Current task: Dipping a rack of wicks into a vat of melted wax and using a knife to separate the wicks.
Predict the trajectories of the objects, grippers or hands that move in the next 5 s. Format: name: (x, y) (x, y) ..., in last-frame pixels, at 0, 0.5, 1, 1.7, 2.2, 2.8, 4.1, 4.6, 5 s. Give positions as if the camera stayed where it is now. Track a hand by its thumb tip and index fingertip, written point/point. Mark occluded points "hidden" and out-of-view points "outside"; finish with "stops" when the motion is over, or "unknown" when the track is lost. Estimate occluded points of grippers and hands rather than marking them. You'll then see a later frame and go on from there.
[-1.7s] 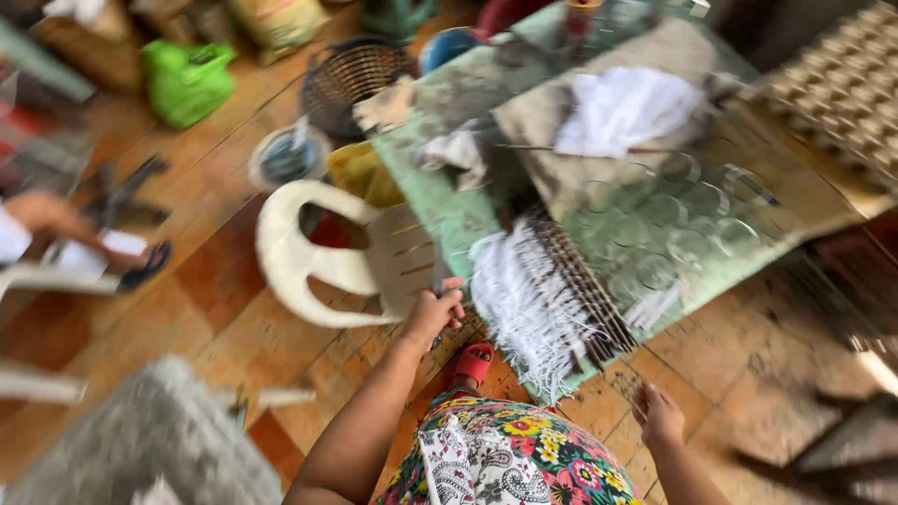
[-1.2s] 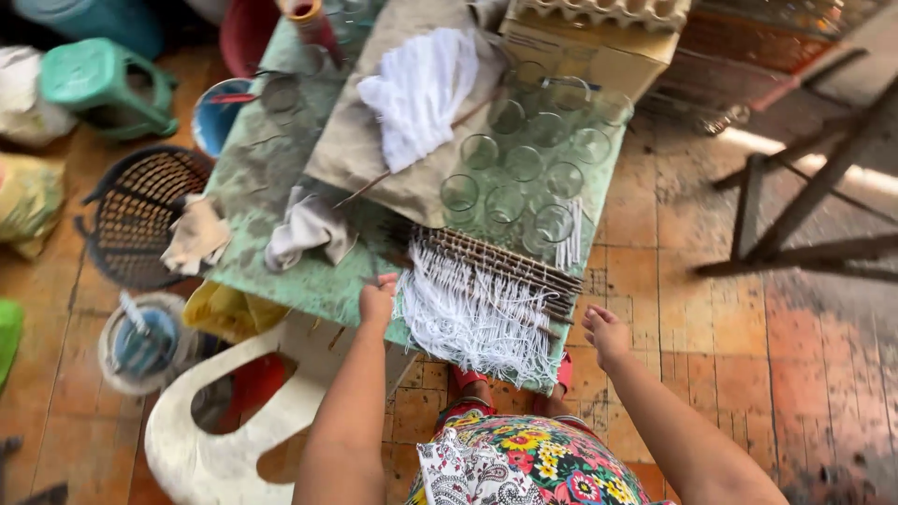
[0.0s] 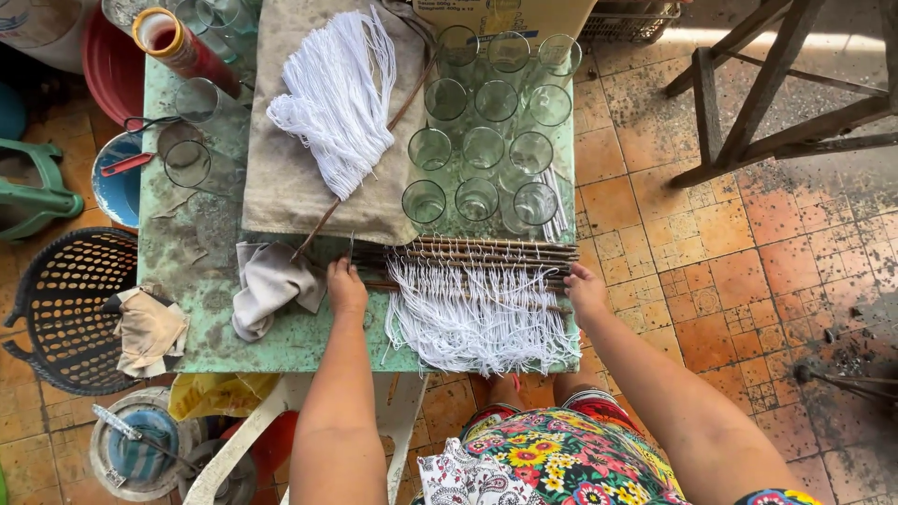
black-handled knife: (349, 258) (359, 256) (361, 253) (358, 253) (360, 250) (361, 254) (356, 262) (338, 282) (332, 380)
bundle of wooden rods with white wicks: (470, 262) (470, 262) (470, 262) (470, 262) (471, 263) (471, 265) (474, 268) (468, 288) (481, 338)
left hand: (351, 264)/(347, 259) (354, 265)/(351, 253) (357, 263)/(351, 252) (357, 261)/(352, 256) (359, 262)/(350, 250) (359, 263)/(351, 253) (365, 266)/(352, 264) (357, 291)/(353, 296) (356, 373)/(350, 372)
right hand: (571, 275)/(574, 263) (567, 272)/(575, 260) (568, 270)/(578, 260) (571, 267)/(572, 265) (574, 264)/(584, 263) (577, 267)/(588, 260) (583, 266)/(588, 269) (587, 277)/(593, 278) (615, 304)/(615, 297)

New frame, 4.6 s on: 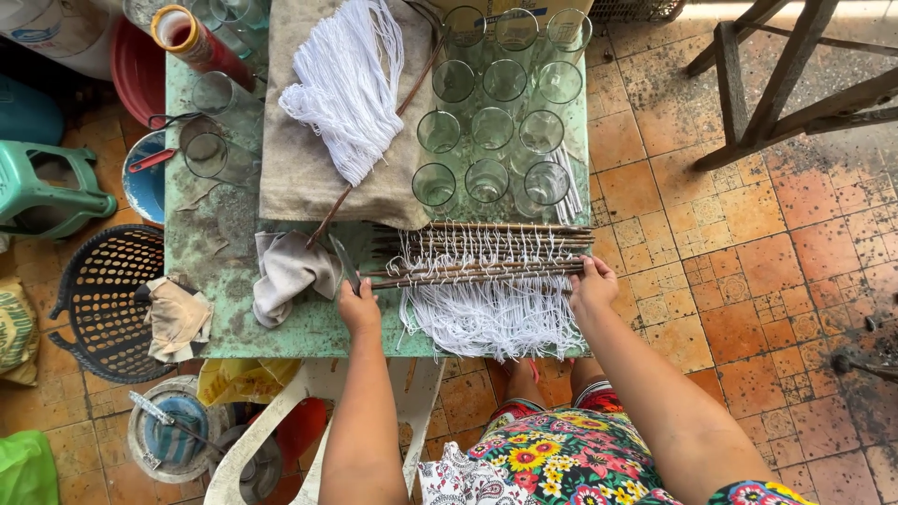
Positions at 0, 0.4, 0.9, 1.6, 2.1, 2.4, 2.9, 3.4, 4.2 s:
black-handled knife: (347, 268) (339, 360) (399, 449) (564, 484) (691, 347) (789, 243) outside outside outside
bundle of wooden rods with white wicks: (474, 274) (486, 322) (564, 392) (716, 422) (840, 372) outside outside outside outside
left hand: (365, 276)/(361, 281) (362, 353)/(357, 352) (427, 445)/(418, 445) (593, 484)/(583, 484) (715, 362)/(702, 354) (809, 261)/(796, 251) outside outside outside
right hand: (593, 260)/(599, 260) (619, 285)/(620, 278) (720, 340)/(719, 329) (893, 363)/(886, 352) outside outside outside outside outside

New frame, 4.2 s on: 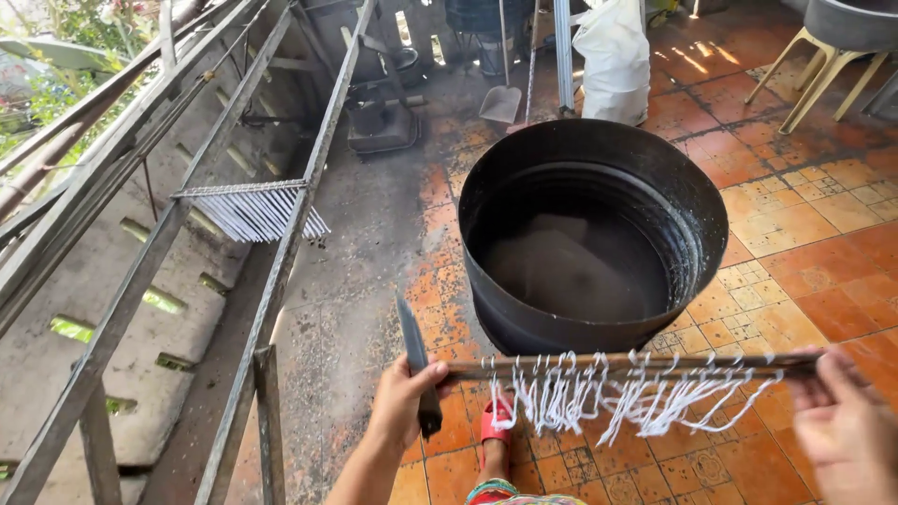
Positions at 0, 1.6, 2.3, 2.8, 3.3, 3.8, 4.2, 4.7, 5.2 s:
black-handled knife: (417, 359) (487, 212) (493, 223) (492, 221) (488, 212) (483, 239) (480, 250) (483, 228) (480, 240)
bundle of wooden rods with white wicks: (624, 368) (561, 252) (568, 253) (572, 246) (572, 245) (562, 270) (559, 274) (569, 246) (560, 270)
left hand: (446, 364)/(434, 363) (488, 226)/(489, 225) (499, 235)/(499, 234) (500, 233)/(498, 232) (492, 231)/(493, 228) (484, 253)/(487, 252) (484, 263)/(486, 263) (490, 241)/(491, 240) (489, 253)/(489, 250)
right hand: (825, 359)/(829, 350) (664, 274)/(666, 281) (656, 267)/(662, 268) (664, 253)/(670, 258) (671, 259)/(678, 261) (654, 281)/(661, 285) (646, 278)/(652, 284) (658, 244)/(665, 248) (651, 284)/(656, 286)

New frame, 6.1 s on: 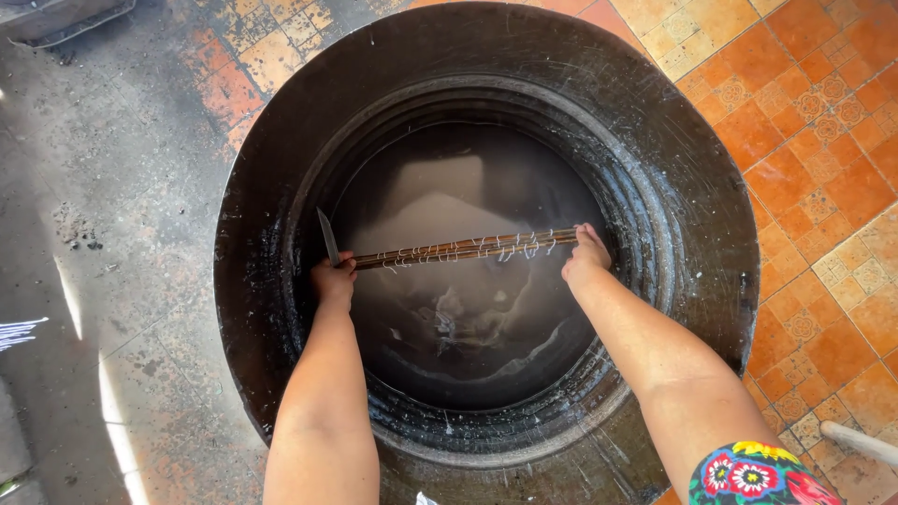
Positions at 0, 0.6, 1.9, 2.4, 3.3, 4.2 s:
black-handled knife: (331, 245) (332, 244) (334, 242) (330, 235) (268, 412) outside
bundle of wooden rods with white wicks: (463, 248) (464, 248) (464, 252) (473, 238) (535, 292) (654, 373)
left hand: (353, 260)/(352, 253) (353, 259)/(351, 254) (353, 260)/(353, 255) (351, 250)/(350, 243) (330, 412)/(316, 384) outside
right hand: (580, 227)/(589, 223) (580, 228)/(588, 224) (579, 237)/(587, 234) (598, 213)/(609, 208) (752, 173)/(761, 164) (730, 127)/(730, 114)

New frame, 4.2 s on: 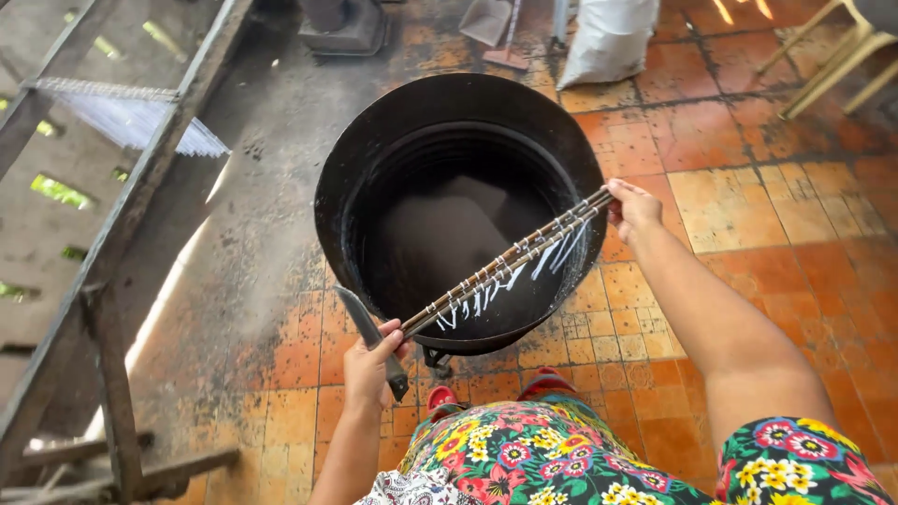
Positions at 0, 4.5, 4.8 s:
black-handled knife: (372, 338) outside outside
bundle of wooden rods with white wicks: (505, 262) hidden (550, 257)
left hand: (401, 333)/(394, 323) outside outside
right hand: (606, 180)/(612, 177) outside (681, 371)/(658, 380)

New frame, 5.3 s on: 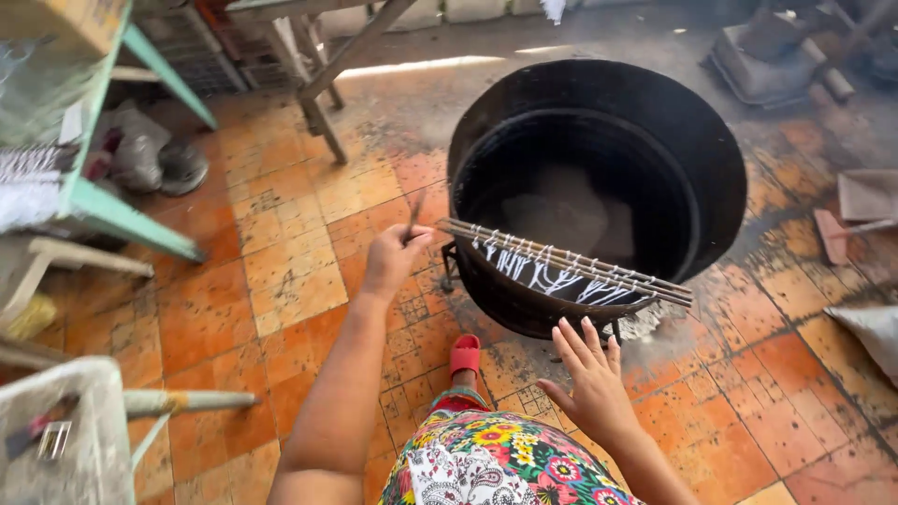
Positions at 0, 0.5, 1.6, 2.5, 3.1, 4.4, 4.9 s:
black-handled knife: (413, 223) (560, 233) (598, 122) outside (624, 71) (734, 154) (719, 146)
single wooden rod with white wicks: hidden hidden (603, 127) outside (631, 82) (640, 79) (643, 82)
left hand: (430, 238)/(434, 239) (547, 243)/(545, 240) (588, 129)/(578, 128) outside (613, 76)/(592, 76) (711, 189)/(708, 167) (695, 187)/(695, 158)
right hand: (538, 381)/(555, 330) (556, 298)/(598, 266) (551, 295)/(596, 262) (559, 289)/(598, 255) (772, 163)/(798, 120) (777, 134)/(787, 130) (776, 132)/(786, 133)

